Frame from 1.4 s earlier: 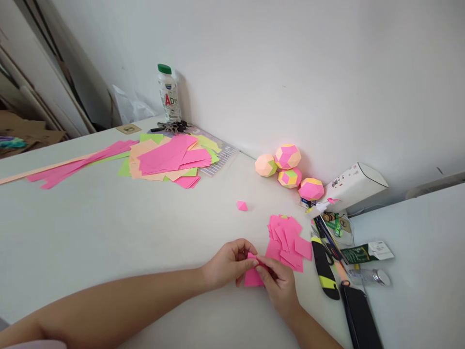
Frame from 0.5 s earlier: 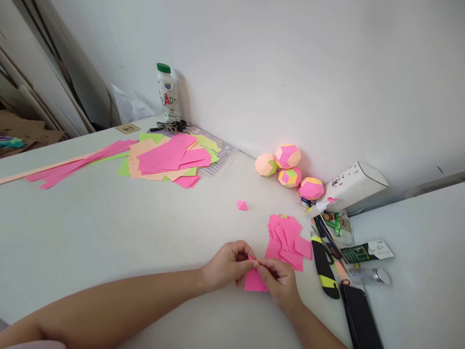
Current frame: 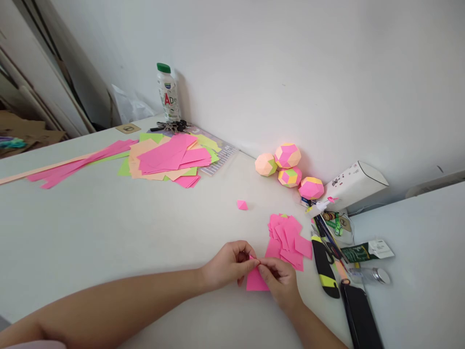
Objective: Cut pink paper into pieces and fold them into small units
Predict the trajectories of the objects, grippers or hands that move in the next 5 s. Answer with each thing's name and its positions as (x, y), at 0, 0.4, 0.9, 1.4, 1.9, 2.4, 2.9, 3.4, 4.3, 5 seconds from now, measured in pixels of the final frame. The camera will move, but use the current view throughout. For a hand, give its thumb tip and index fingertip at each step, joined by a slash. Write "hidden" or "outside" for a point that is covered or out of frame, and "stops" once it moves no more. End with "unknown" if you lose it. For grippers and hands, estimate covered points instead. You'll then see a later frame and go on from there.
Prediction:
folded pink paper square: (255, 276) (254, 275) (255, 275) (256, 276) (258, 277) (256, 273) (255, 269) (256, 269) (256, 260) (261, 264)
left hand: (261, 261)/(252, 263) (261, 262)/(252, 264) (261, 259)/(250, 264) (255, 262)/(249, 261) (260, 266)/(252, 264) (253, 266)/(249, 265) (254, 256)/(248, 257) (254, 258)/(249, 259) (255, 246)/(245, 244) (258, 249)/(247, 247)
right hand: (260, 265)/(252, 263) (258, 264)/(250, 266) (259, 264)/(252, 266) (260, 264)/(253, 269) (261, 263)/(256, 269) (263, 267)/(263, 275) (263, 263)/(263, 266) (271, 258)/(265, 267) (264, 262)/(263, 260) (258, 268)/(257, 264)

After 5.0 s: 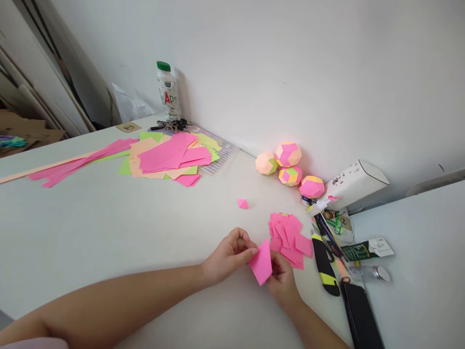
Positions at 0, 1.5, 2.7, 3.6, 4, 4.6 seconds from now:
folded pink paper square: (262, 262) (249, 295) (260, 277) (257, 263) (256, 260) (259, 268)
left hand: (258, 247)/(248, 245) (253, 248)/(251, 246) (262, 287)/(259, 273) (257, 263)/(265, 260) (257, 264)/(265, 254) (260, 263)/(266, 270)
right hand: (258, 266)/(257, 262) (242, 289)/(250, 265) (261, 266)/(270, 277) (255, 264)/(264, 271) (261, 262)/(262, 268) (267, 261)/(267, 268)

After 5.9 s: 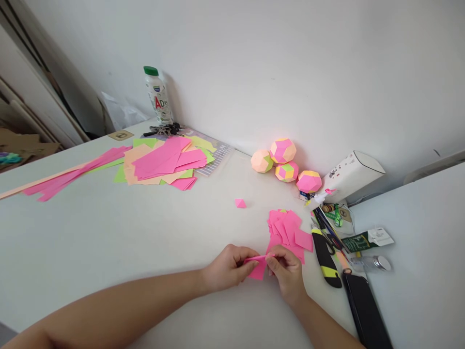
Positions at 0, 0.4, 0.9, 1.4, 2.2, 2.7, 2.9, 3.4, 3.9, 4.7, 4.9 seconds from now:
left hand: (258, 263)/(262, 273) (257, 263)/(262, 271) (258, 261)/(261, 272) (259, 262)/(259, 270) (260, 258)/(255, 263) (260, 258)/(251, 264) (261, 260)/(252, 264) (259, 256)/(248, 261) (260, 256)/(249, 259) (258, 258)/(251, 260) (256, 261)/(252, 262)
right hand: (267, 256)/(270, 263) (267, 257)/(269, 261) (276, 251)/(268, 258) (267, 258)/(266, 259) (263, 260)/(259, 261) (263, 260)/(258, 257) (262, 260)/(258, 259) (263, 261)/(260, 257) (262, 260)/(258, 258) (262, 260)/(257, 262) (260, 261)/(256, 263)

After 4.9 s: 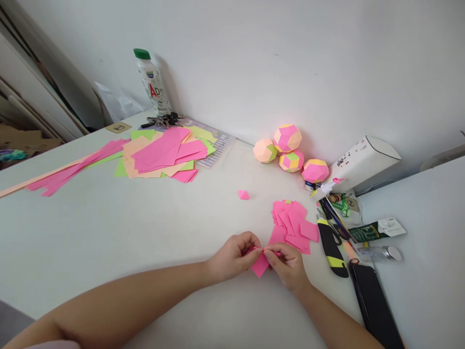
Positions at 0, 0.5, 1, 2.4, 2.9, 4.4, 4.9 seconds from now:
left hand: (262, 252)/(257, 253) (260, 250)/(257, 249) (261, 254)/(257, 255) (261, 249)/(255, 252) (263, 243)/(260, 250) (267, 248)/(265, 259) (267, 249)/(264, 262)

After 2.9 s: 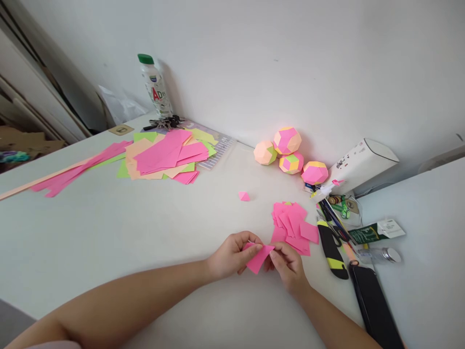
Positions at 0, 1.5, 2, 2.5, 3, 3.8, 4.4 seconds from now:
left hand: (263, 244)/(260, 251) (267, 250)/(265, 261) (267, 250)/(264, 264) (265, 253)/(267, 267) (261, 256)/(260, 273) (262, 257)/(263, 269) (261, 251)/(246, 267)
right hand: (272, 251)/(265, 255) (271, 251)/(267, 254) (271, 252)/(267, 254) (267, 254)/(266, 255) (267, 255)/(266, 257) (267, 253)/(268, 257) (276, 244)/(276, 249)

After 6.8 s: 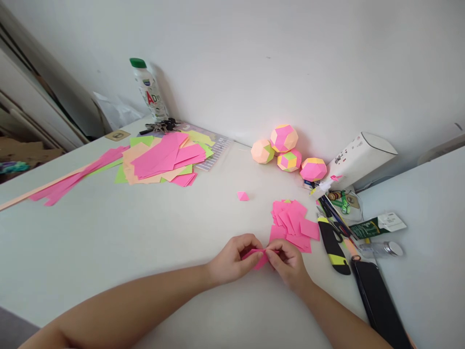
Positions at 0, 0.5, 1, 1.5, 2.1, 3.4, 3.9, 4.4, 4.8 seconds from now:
folded pink paper square: (259, 258) (257, 263) (266, 259) (262, 266) (262, 257) (261, 255) (266, 260) (264, 253) (268, 251)
left hand: (264, 257)/(260, 259) (259, 257)/(255, 259) (258, 249)/(254, 250) (259, 261)/(258, 263) (261, 245)/(256, 251) (263, 241)/(258, 237) (267, 256)/(265, 239) (265, 249)/(263, 236) (268, 255)/(265, 244)
right hand: (267, 251)/(267, 257) (264, 254)/(265, 262) (275, 246)/(277, 253) (266, 258)/(268, 262) (274, 246)/(274, 250) (271, 248)/(274, 262) (272, 245)/(277, 260) (270, 250)/(271, 259) (269, 249)/(268, 254)

